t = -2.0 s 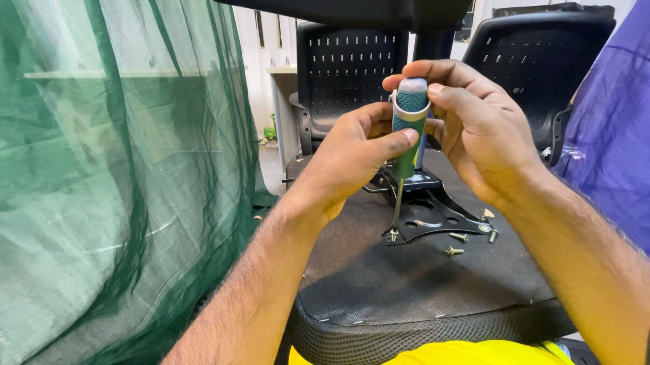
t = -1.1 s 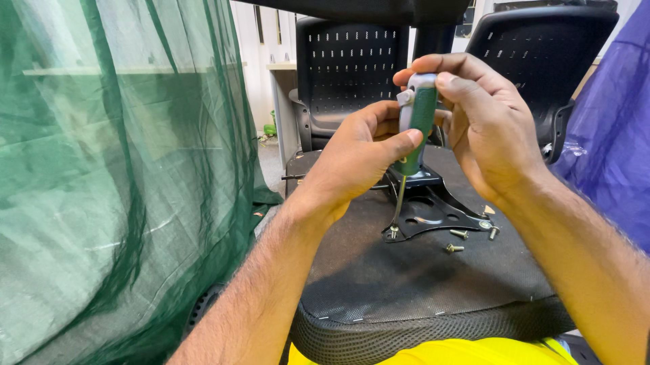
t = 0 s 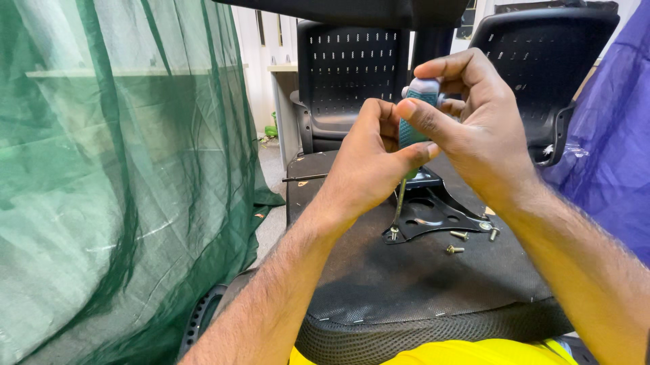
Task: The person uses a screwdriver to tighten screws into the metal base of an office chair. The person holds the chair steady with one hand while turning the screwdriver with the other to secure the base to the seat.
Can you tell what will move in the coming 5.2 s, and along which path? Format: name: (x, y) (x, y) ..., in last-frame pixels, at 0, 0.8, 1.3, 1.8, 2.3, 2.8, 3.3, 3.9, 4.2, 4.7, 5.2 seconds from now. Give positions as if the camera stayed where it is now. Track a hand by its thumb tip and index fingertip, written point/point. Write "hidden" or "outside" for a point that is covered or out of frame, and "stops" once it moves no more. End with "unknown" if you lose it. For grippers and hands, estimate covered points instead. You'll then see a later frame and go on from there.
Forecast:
left hand: (434, 146)/(406, 123) (425, 141)/(410, 119) (425, 132)/(415, 111) (430, 142)/(406, 118) (419, 129)/(417, 110) (436, 144)/(406, 121) (418, 130)/(418, 115) (424, 134)/(415, 115) (419, 126)/(408, 114) (426, 137)/(402, 122) (413, 130)/(411, 112)
right hand: (406, 110)/(424, 76) (416, 95)/(416, 74) (430, 85)/(417, 71) (408, 106)/(415, 78) (437, 84)/(417, 73) (405, 105)/(414, 77) (437, 78)/(412, 70) (405, 99)/(411, 73) (410, 90)/(400, 72) (406, 101)/(408, 77) (430, 85)/(409, 71)

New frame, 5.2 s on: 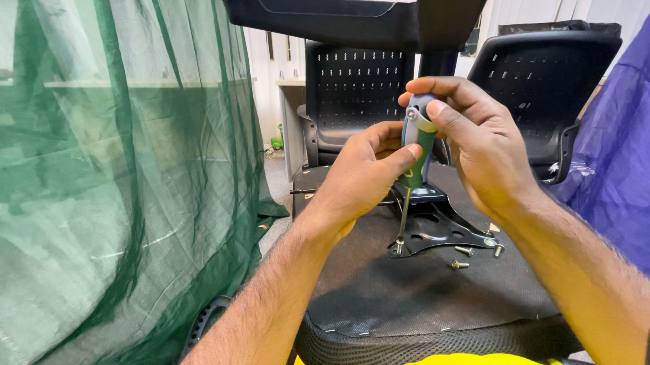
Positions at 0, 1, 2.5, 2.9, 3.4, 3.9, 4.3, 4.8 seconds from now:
left hand: (418, 147)/(416, 130) (430, 155)/(415, 138) (424, 162)/(417, 144) (439, 166)/(418, 146) (425, 166)/(404, 151) (416, 162)/(411, 143) (426, 176)/(408, 157) (413, 171)/(411, 144)
right hand: (435, 106)/(416, 92) (420, 113)/(414, 94) (443, 103)/(420, 94) (423, 114)/(422, 99) (419, 111)/(414, 92) (424, 109)/(412, 89) (409, 124)/(421, 95) (441, 106)/(420, 90)

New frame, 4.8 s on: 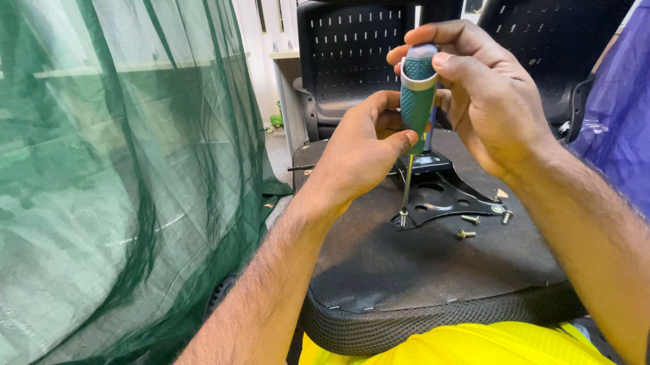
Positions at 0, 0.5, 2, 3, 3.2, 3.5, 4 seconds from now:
left hand: (414, 135)/(411, 105) (431, 132)/(414, 110) (431, 135)/(416, 117) (417, 135)/(418, 112) (425, 139)/(413, 122) (426, 140)/(416, 130) (423, 138)/(408, 133)
right hand: (443, 57)/(418, 39) (418, 62)/(411, 41) (413, 72)/(420, 43) (432, 57)/(424, 40) (411, 73)/(424, 42) (416, 67)/(429, 45) (413, 78)/(433, 39)

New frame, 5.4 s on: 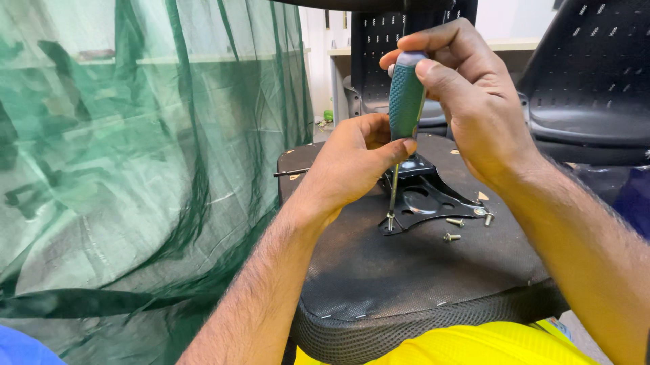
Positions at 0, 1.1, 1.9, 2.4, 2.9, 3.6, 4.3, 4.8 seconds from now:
green and grey screwdriver: (403, 120) (414, 117) (401, 123) (409, 121) (409, 123) (418, 130) (410, 136) (417, 137)
left hand: (413, 144)/(410, 129) (416, 144)/(403, 133) (402, 148)/(395, 133) (415, 148)/(403, 140) (401, 145)/(401, 128) (425, 158)/(399, 148) (418, 167)/(399, 156) (414, 169)/(398, 149)
right hand: (424, 64)/(408, 46) (421, 76)/(424, 45) (418, 68)/(407, 49) (402, 88)/(425, 56) (439, 70)/(426, 47) (422, 83)/(431, 51) (425, 96)/(416, 50) (453, 84)/(437, 45)

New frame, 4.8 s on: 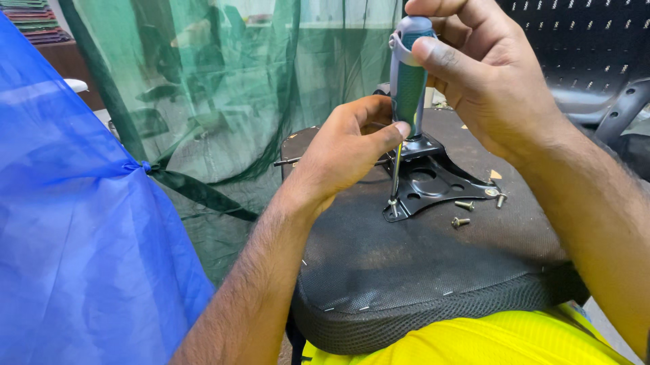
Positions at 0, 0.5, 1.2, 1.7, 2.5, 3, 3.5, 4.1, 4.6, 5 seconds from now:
green and grey screwdriver: (407, 96) (426, 108) (451, 107) (454, 110) (471, 117) (499, 84) (510, 93) (523, 93) (520, 104) (529, 94)
short silver screw: (464, 205) (464, 205) (464, 205) (464, 205) (464, 205) (464, 205) (464, 204) (439, 205) (421, 207) (421, 207)
short silver screw: (501, 201) (501, 201) (501, 201) (501, 201) (501, 201) (501, 201) (501, 201) (477, 204) (440, 224) (440, 224)
left hand: (408, 127)/(409, 112) (443, 144)/(421, 129) (449, 147)/(431, 135) (458, 142)/(438, 135) (417, 240)/(410, 222) (416, 232)/(409, 214) (497, 265)/(465, 199) (494, 191)/(449, 146) (496, 280)/(412, 206) (507, 246)/(459, 193)
right hand: (420, 48)/(418, 17) (426, 71)/(439, 22) (483, 55)/(468, 20) (466, 90)/(465, 35) (478, 84)/(481, 43) (519, 46)/(511, 47) (517, 59)/(528, 67) (552, 57)/(538, 53) (557, 66)/(530, 69) (570, 62)/(542, 56)

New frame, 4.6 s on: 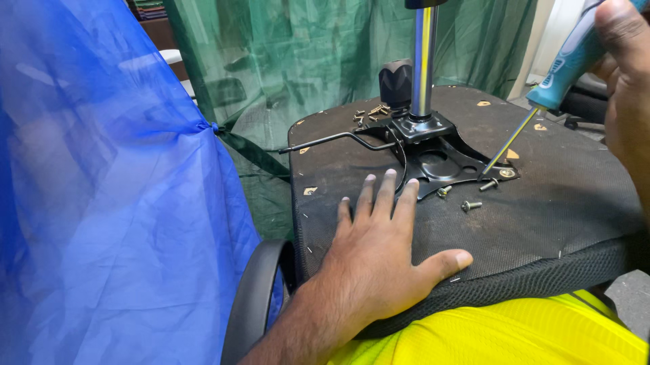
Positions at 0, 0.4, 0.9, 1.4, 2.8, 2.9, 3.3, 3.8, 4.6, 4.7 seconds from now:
green and grey screwdriver: (559, 77) (573, 65) (588, 65) (566, 66) (523, 68) (525, 65) (531, 75) (556, 88) (563, 103) (562, 108)
short silver screw: (471, 206) (478, 203) hidden hidden (423, 199) stops
left hand: (467, 261)/(404, 177) (501, 233)/(467, 173) (516, 220)/(511, 187) (502, 186)/(494, 162) (526, 90)/(523, 74) (524, 89)/(528, 71) (534, 110)/(541, 97) (561, 112)/(587, 102) (583, 127)/(612, 123) (582, 129)/(615, 125)
right hand: (606, 28)/(582, 34) (629, 23)/(600, 17) (631, 21)/(614, 37) (604, 47)/(610, 46) (518, 18)/outside (534, 11)/outside (530, 24)/outside (575, 27)/(568, 12) (577, 40)/(588, 15) (579, 46)/(581, 28)

